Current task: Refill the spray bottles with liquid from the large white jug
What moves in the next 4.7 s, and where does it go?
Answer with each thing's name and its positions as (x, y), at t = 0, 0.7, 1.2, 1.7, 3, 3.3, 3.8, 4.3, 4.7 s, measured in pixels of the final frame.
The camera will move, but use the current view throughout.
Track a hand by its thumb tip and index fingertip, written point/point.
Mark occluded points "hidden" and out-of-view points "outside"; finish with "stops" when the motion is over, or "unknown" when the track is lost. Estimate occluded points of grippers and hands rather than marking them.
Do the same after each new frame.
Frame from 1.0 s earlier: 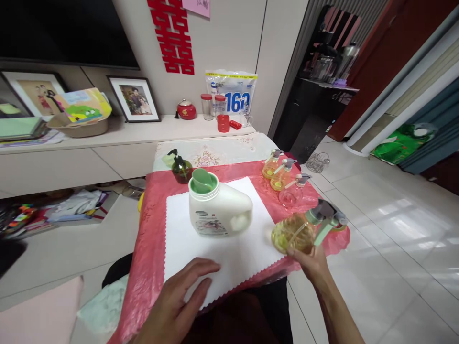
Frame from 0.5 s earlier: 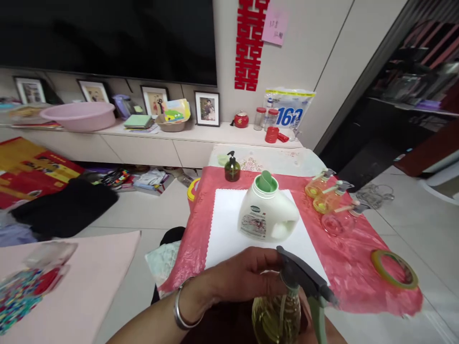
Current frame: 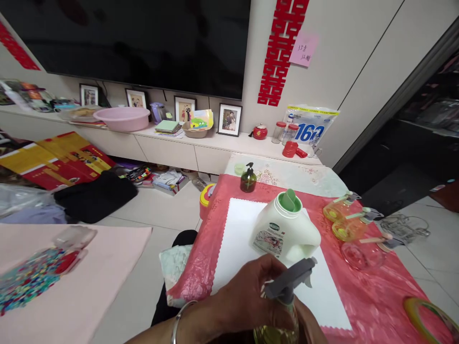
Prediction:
ribbed yellow spray bottle: (277, 325) (270, 296) (287, 302) (349, 268) (333, 198) (328, 196) (325, 195) (325, 193) (329, 189)
grey spray head with green trigger: (290, 281) (259, 261) (197, 185) (235, 203) (238, 206) stops
left hand: (303, 343)/(291, 286) (285, 301)/(268, 266) (207, 197)/(207, 187) (237, 206)/(239, 206) (243, 210)/(240, 216) stops
right hand: (276, 328)/(263, 296) (261, 316)/(260, 258) (284, 318)/(286, 271) (337, 271)/(351, 242) (342, 208)/(336, 178) (342, 206)/(333, 177) (344, 202)/(330, 174) (346, 199)/(330, 172) (353, 196)/(333, 168)

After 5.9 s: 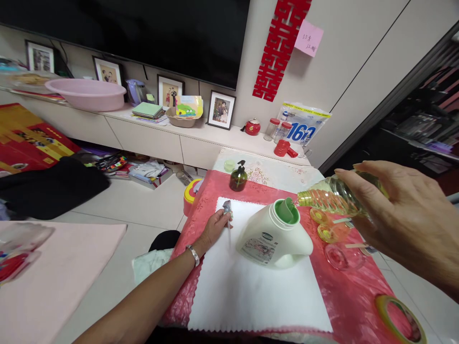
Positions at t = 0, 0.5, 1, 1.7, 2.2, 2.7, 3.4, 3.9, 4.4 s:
ribbed yellow spray bottle: (334, 196) (329, 195) (324, 196) (319, 200) (288, 252) (262, 295) (251, 293) (245, 297) (241, 303)
grey spray head with green trigger: (227, 207) (227, 207) (227, 208) (227, 207) (203, 205) (201, 220) (217, 245) (215, 244) (221, 240)
left hand: (232, 213)/(230, 218) (231, 213)/(230, 218) (231, 213)/(230, 218) (229, 212)/(229, 215) (205, 205)/(208, 207) (207, 231)/(207, 223) (223, 270)/(230, 254) (224, 265)/(228, 247) (222, 263)/(230, 254)
right hand: (355, 200)/(342, 172) (353, 197)/(338, 176) (359, 195)/(328, 182) (349, 204)/(319, 187) unknown

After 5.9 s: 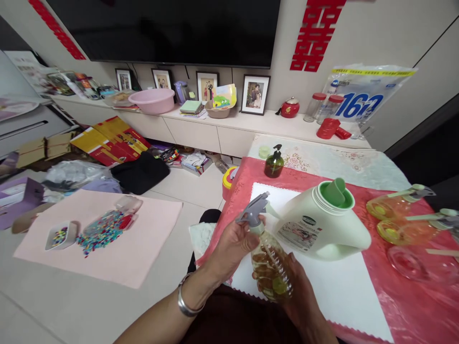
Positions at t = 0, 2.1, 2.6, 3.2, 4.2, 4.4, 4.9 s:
ribbed yellow spray bottle: (273, 267) (297, 168) stops
grey spray head with green trigger: (255, 210) (313, 151) stops
clear pink spray bottle: (417, 265) (417, 265) (399, 293) outside (317, 300) (310, 285) (446, 296)
grey spray head with pink trigger: (446, 253) (446, 253) (430, 269) (393, 306) (319, 235) (270, 194) (249, 204)
left hand: (259, 232)/(264, 219) (305, 174)/(297, 164) unknown
right hand: (288, 250)/(262, 250) (422, 270)/outside unknown

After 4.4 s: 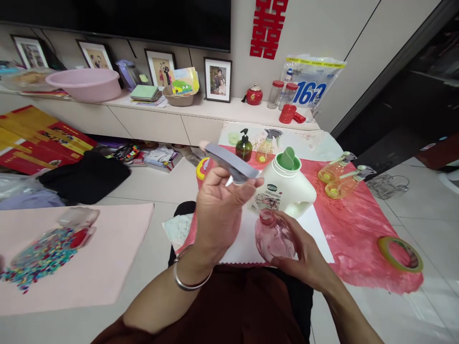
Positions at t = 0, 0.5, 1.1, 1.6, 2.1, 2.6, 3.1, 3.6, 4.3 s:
clear pink spray bottle: (275, 238) (352, 217) (334, 158) (324, 154) (325, 148) (328, 140) (330, 134) (330, 131) (325, 121)
grey spray head with pink trigger: (232, 165) (221, 184) (227, 193) stops
left hand: (260, 185)/(241, 177) (224, 186)/(224, 184) (232, 198)/(232, 199) stops
right hand: (275, 257)/(275, 214) (345, 232)/(359, 200) (333, 172)/(339, 139) (338, 164)/(327, 136) (341, 157)/(328, 130) (340, 155)/(332, 126) (343, 147)/(333, 120) (351, 138)/(332, 115) (359, 126)/(321, 115)

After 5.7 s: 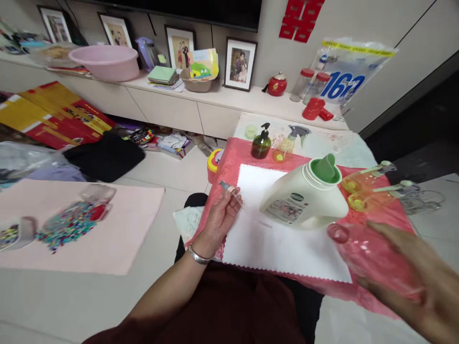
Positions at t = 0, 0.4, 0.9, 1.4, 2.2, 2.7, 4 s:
clear pink spray bottle: hidden (308, 252) (286, 250) (280, 252) (271, 255) (268, 256) (267, 264)
grey spray head with pink trigger: (229, 189) (232, 186) (255, 207) (257, 208) (261, 203) (255, 206) (256, 221)
left hand: (232, 190)/(232, 189) (239, 191)/(238, 187) (264, 221)/(260, 210) (265, 225)/(265, 214) (258, 217)/(260, 218) (259, 219)/(261, 206) (261, 225)/(259, 211)

